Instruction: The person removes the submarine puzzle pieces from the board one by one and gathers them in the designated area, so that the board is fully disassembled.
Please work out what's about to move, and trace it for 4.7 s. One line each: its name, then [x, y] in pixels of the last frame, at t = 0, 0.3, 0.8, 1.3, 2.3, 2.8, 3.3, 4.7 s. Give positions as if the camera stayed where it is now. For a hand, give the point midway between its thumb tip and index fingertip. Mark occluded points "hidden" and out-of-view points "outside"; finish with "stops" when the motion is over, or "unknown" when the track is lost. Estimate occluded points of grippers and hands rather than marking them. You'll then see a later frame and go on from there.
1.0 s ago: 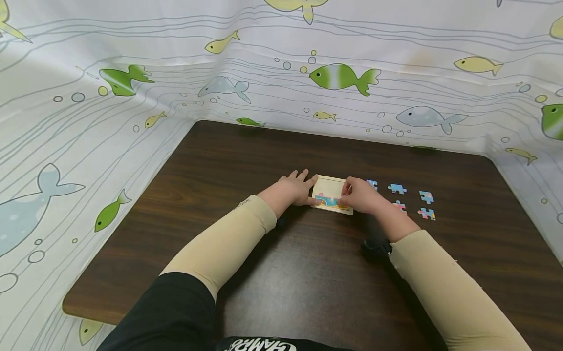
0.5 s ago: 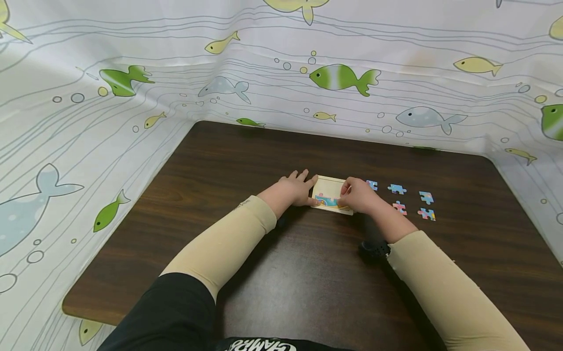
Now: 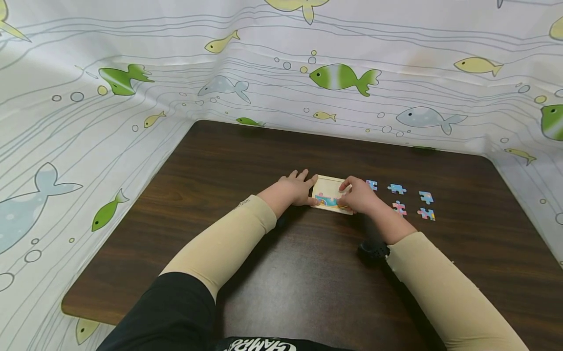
orange and yellow corner puzzle piece: [345, 207] [344, 206] [346, 205] [368, 209] [375, 227] stops
right hand: [335, 197] [336, 196] [340, 196] [366, 207] [373, 224] [367, 216] [333, 202] [327, 200]

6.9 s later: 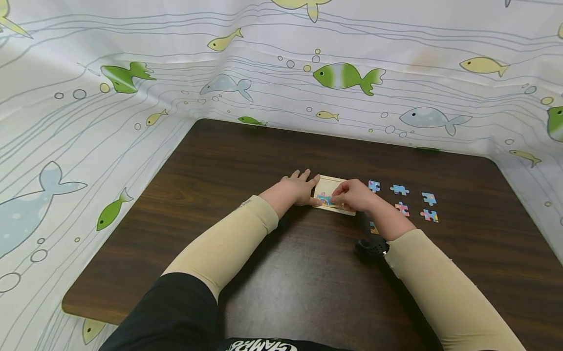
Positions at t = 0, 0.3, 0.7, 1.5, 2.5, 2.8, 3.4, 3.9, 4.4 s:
teal edge puzzle piece: [334, 201] [334, 198] [357, 198] [408, 234] hidden hidden hidden hidden [410, 234]
blue and peach corner puzzle piece: [323, 199] [323, 199] [323, 199] [323, 199] [323, 199] [323, 199] [323, 199] [324, 198] [373, 200]
right hand: [329, 200] [330, 198] [355, 199] [407, 234] [344, 198] [321, 200] [319, 201] [323, 192] [374, 193]

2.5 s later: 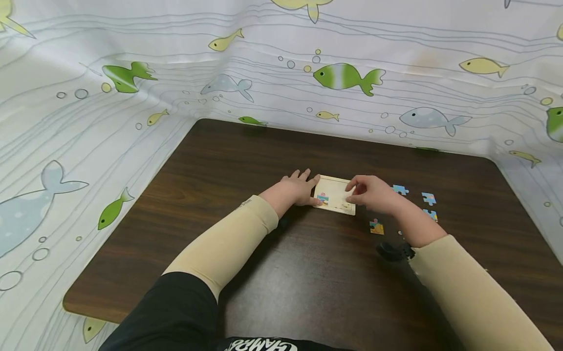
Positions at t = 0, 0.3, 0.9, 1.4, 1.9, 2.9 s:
blue and peach corner puzzle piece: [323, 199] [323, 199] [323, 199] [324, 197] [373, 200] [440, 241]
right hand: [344, 198] [321, 200] [319, 201] [323, 192] [374, 193] [436, 235]

